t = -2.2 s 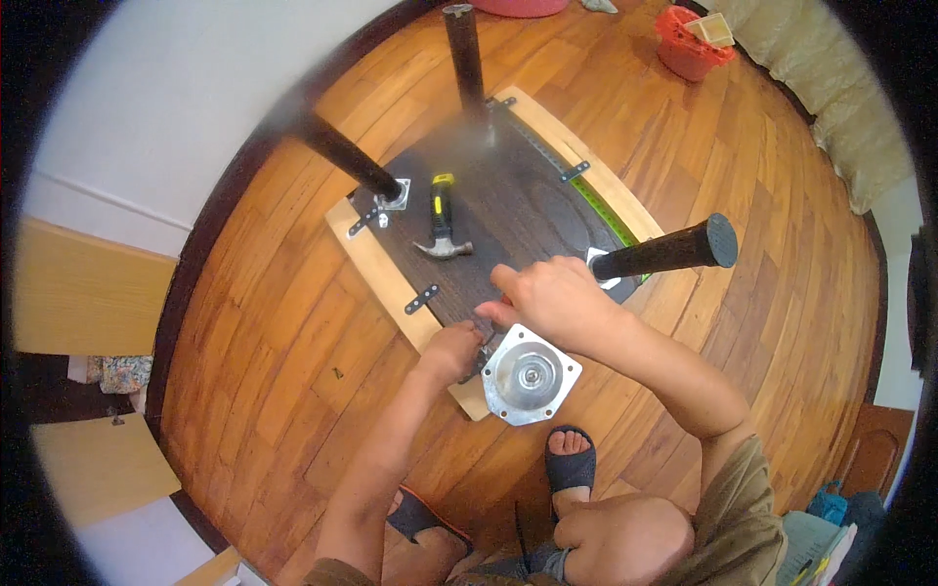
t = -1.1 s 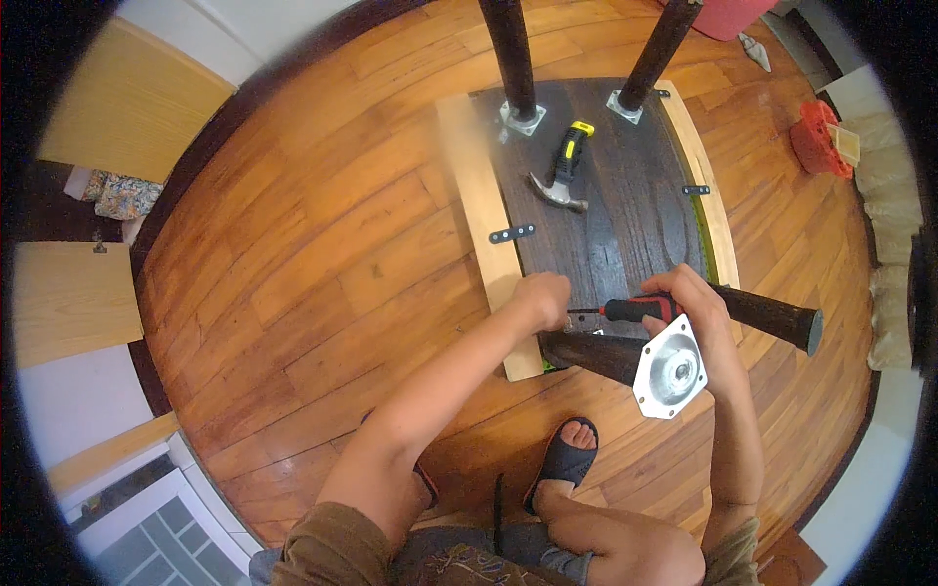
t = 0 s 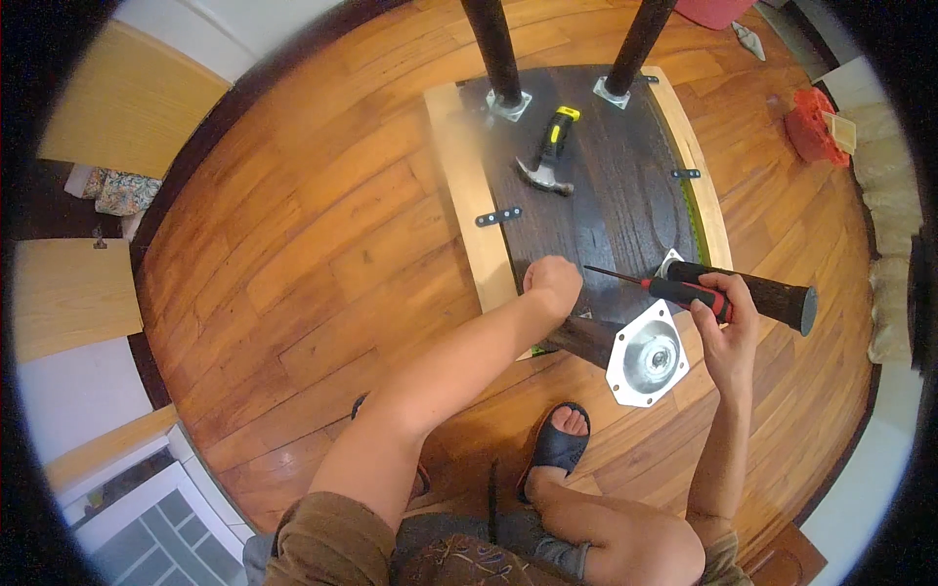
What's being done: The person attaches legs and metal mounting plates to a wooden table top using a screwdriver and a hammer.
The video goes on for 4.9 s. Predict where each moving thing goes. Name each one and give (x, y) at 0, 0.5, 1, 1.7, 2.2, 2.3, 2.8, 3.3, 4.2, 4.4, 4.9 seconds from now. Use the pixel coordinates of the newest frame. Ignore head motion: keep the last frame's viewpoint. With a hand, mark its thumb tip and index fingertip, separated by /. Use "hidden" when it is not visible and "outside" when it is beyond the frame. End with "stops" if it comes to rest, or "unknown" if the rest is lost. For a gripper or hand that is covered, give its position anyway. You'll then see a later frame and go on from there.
red and black screwdriver: (663, 287) (657, 288) (653, 291) (650, 293) (728, 317) (722, 319) hidden hidden (631, 404) (607, 327) (648, 308)
left hand: (556, 289)/(554, 291) (551, 293)/(550, 293) (550, 291)/(548, 292) (424, 271)/(410, 274) (529, 310)/(542, 294) (535, 309)/(546, 297) (540, 306)/(546, 302) (537, 332)/(552, 308) (545, 342)/(557, 316) (541, 341)/(546, 316) (535, 329)/(555, 316)
right hand: (698, 304)/(706, 283) (694, 304)/(702, 285) (688, 308)/(696, 288) (690, 309)/(697, 292) (707, 315)/(708, 307) (699, 322)/(702, 313) (591, 371)/(610, 317) (600, 355)/(605, 316) (593, 365)/(595, 360) (609, 348)/(609, 342) (642, 302)/(643, 293)

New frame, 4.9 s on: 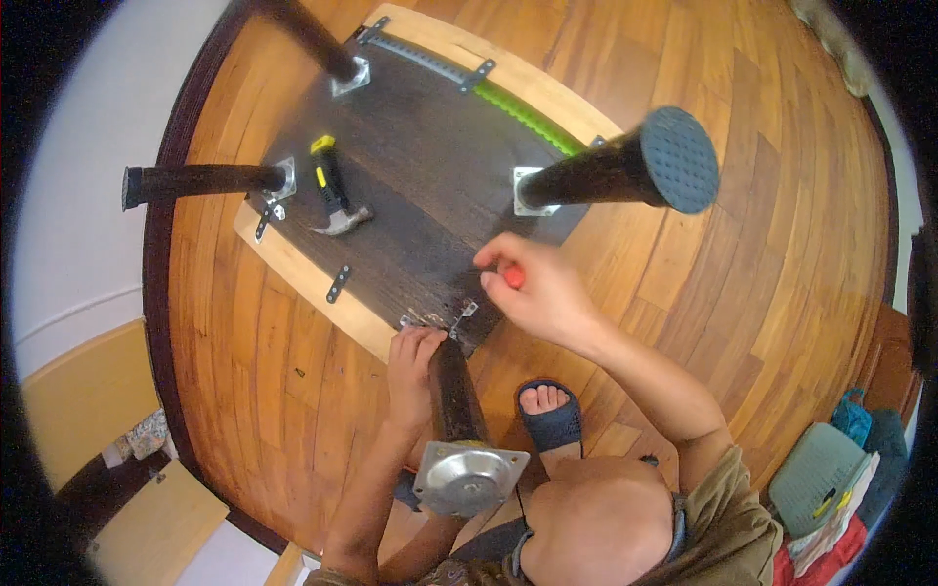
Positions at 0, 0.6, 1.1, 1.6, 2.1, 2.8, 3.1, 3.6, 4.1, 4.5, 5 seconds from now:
red and black screwdriver: (506, 278) (434, 281) (381, 255) (378, 246) (374, 247) (376, 250) (372, 256) (361, 267) (337, 288) (353, 279) (361, 265)
left hand: (437, 356)/(443, 334) (419, 342)/(416, 325) (422, 336)/(418, 329) (422, 334)/(421, 325) (422, 329)/(422, 321) (430, 321)/(440, 317) (435, 321)/(440, 319) (436, 315)/(438, 315) stops
right hand: (491, 281)/(490, 267) (478, 194)/(469, 176) (333, 175)/(333, 174) (316, 188)/(322, 193) (303, 202)/(324, 208) (318, 231)/(331, 202) (318, 220)/(324, 207) (303, 246)/(311, 228) (284, 282)/(295, 266) (302, 263)/(310, 247) (319, 254)/(322, 240)

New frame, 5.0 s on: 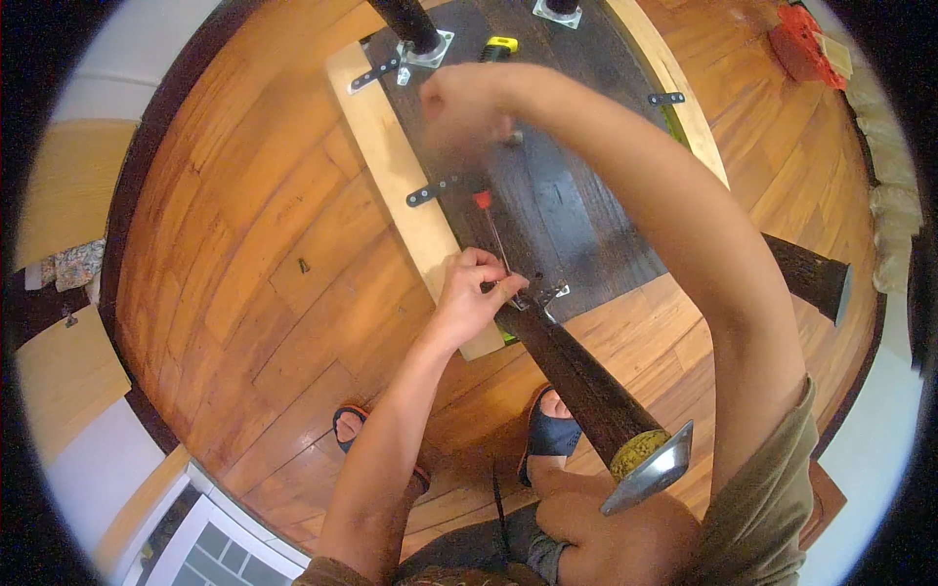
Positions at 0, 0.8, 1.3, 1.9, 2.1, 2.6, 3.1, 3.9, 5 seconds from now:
red and black screwdriver: (478, 188) (480, 188) (479, 190) (482, 187) (477, 190) (469, 190) (469, 185) (464, 182) (501, 211)
left hand: (524, 285)/(513, 283) (520, 295)/(507, 293) (522, 294)/(510, 289) (517, 294)/(503, 292) (523, 295)/(508, 291) (525, 293)/(506, 294) (522, 293)/(502, 293) (516, 292)/(499, 294) (544, 319)/(521, 310)
right hand: (441, 148)/(443, 135) (435, 131)/(444, 121) (429, 135)/(448, 122) (421, 142)/(434, 131) (428, 130)/(439, 113) (422, 141)/(424, 128) (435, 130)/(444, 120) (423, 135)/(420, 115) (461, 163)/(471, 133)

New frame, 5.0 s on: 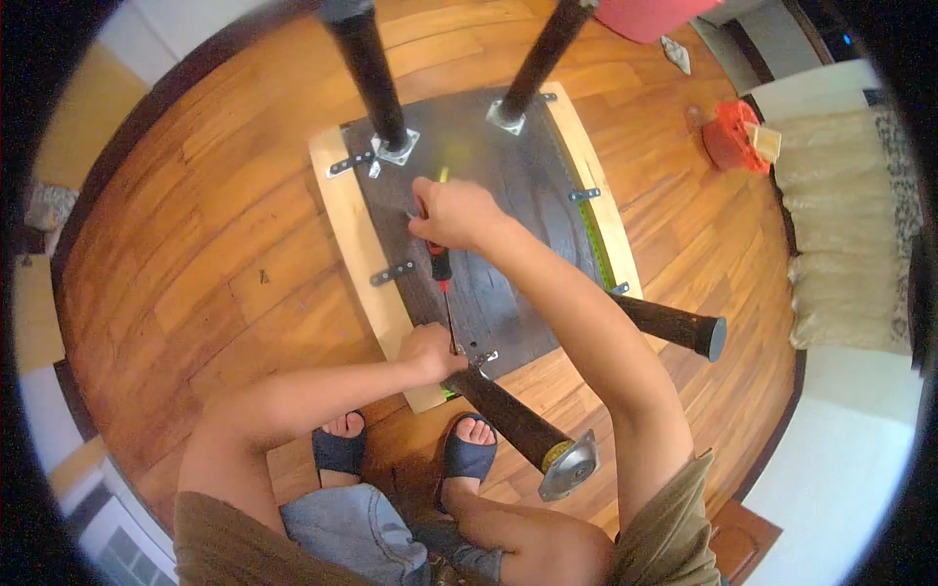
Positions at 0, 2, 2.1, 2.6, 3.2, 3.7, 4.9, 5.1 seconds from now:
red and black screwdriver: (441, 267) (475, 254) (480, 258) (475, 268) (464, 268) stops
left hand: (461, 362)/(442, 354) (360, 314)/(353, 310) (420, 337)/(420, 329) (457, 358)/(466, 353) (459, 359)/(467, 354) (473, 347)/(467, 349) stops
right hand: (420, 225)/(430, 205) (475, 205)/(497, 182) (476, 208)/(493, 185) (464, 219)/(482, 194) (447, 222)/(466, 198) (427, 214)/(442, 208) (431, 213)/(454, 212) (440, 210)/(462, 206)

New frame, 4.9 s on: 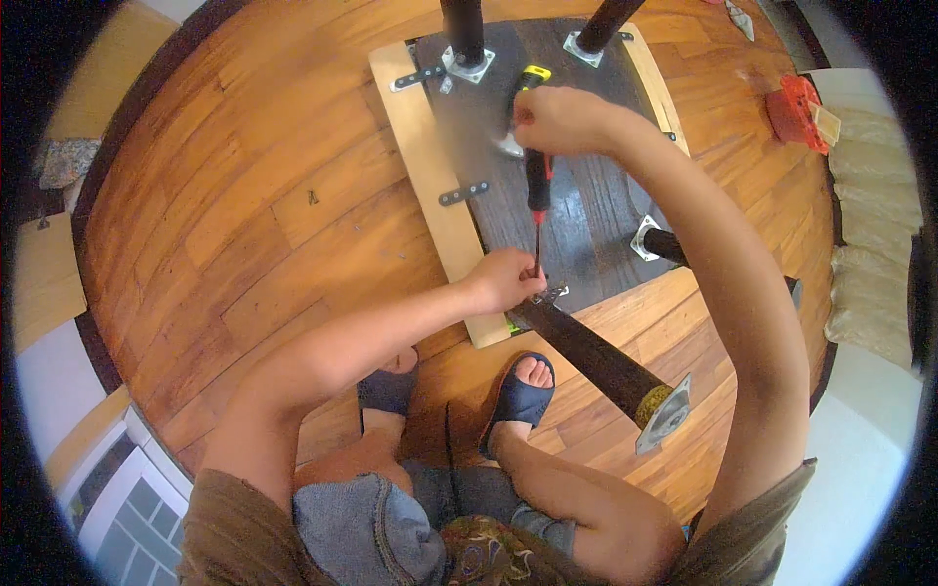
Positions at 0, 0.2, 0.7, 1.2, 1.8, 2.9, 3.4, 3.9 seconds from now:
red and black screwdriver: (538, 195) (536, 193) (515, 196) (525, 196) (517, 194) (502, 199) (488, 208) (518, 178)
right hand: (514, 133)/(536, 135) (521, 131)/(543, 129) (492, 134)/(504, 124) (494, 136)/(503, 133) (499, 139)/(503, 128) (469, 163)/(467, 145) (445, 170)/(444, 141) (484, 122)/(489, 100)

